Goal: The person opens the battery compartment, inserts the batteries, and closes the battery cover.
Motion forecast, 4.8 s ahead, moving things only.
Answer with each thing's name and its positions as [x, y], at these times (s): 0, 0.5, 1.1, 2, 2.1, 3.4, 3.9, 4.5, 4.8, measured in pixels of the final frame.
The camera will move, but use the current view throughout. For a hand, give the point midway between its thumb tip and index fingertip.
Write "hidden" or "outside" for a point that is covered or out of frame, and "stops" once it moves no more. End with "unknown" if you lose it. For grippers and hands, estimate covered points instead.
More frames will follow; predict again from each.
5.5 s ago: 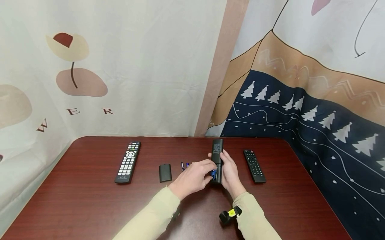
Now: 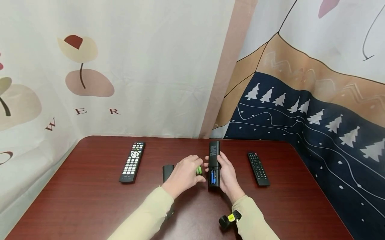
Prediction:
black battery cover: [167, 171] [167, 171] [169, 172] [172, 173] [172, 174] [173, 172] [176, 171] stops
left hand: [199, 176] [188, 176] [179, 176] [171, 177] [170, 178] [171, 174] [174, 172] [176, 172] [178, 171]

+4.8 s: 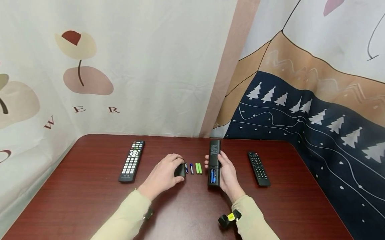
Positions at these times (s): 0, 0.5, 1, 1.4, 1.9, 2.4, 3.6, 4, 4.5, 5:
black battery cover: [180, 171] [184, 171] [189, 172] [193, 173] [199, 176] [203, 177] [206, 178] stops
left hand: [178, 171] [183, 171] [188, 172] [193, 174] [199, 175] [203, 177] [207, 179] stops

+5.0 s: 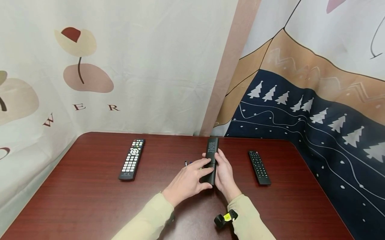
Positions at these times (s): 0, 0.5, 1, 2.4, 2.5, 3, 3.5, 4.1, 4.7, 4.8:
slim black remote control: [212, 161] [213, 161] [212, 161] [213, 161] [213, 161] [217, 161] [221, 160] [225, 160] [230, 161] [230, 162]
black battery cover: [208, 177] [210, 177] [209, 177] [212, 175] [212, 175] [215, 175] [220, 174] [224, 174] hidden hidden
left hand: [208, 179] [208, 178] [207, 178] [204, 175] [203, 175] [197, 169] [192, 166] [184, 163] [176, 160] [174, 160]
right hand: [209, 149] [210, 148] [210, 149] [211, 149] [212, 148] [214, 147] [218, 148] [220, 148] [224, 150] [224, 150]

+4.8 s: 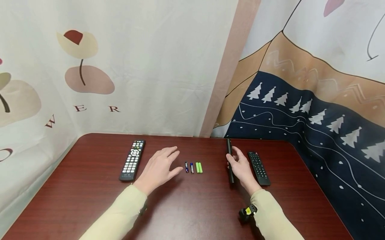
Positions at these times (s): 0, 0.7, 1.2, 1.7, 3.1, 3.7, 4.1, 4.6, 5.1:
slim black remote control: [230, 163] [236, 165] [238, 167] [238, 165] [232, 160] [232, 160] [235, 157] stops
left hand: [175, 161] [165, 158] [157, 156] [149, 155] [135, 154] [133, 156] [133, 156] [130, 154] [132, 150]
right hand: [224, 151] [228, 153] [228, 154] [229, 155] [228, 159] [228, 160] [229, 159] [229, 158] [225, 156]

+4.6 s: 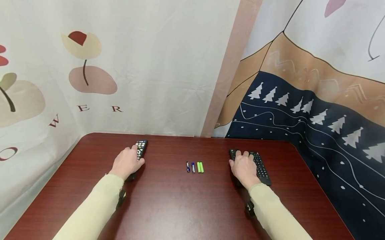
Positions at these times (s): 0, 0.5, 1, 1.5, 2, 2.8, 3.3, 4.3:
remote control with white buttons: [140, 155] [141, 152] [145, 150] [149, 149] [154, 149] [166, 149] [174, 150] [181, 151]
left hand: [132, 153] [134, 150] [138, 145] [142, 143] [145, 142] [154, 142] [162, 143] [170, 142]
right hand: [230, 158] [226, 155] [223, 155] [221, 156] [218, 155] [211, 156] [205, 156] [187, 157]

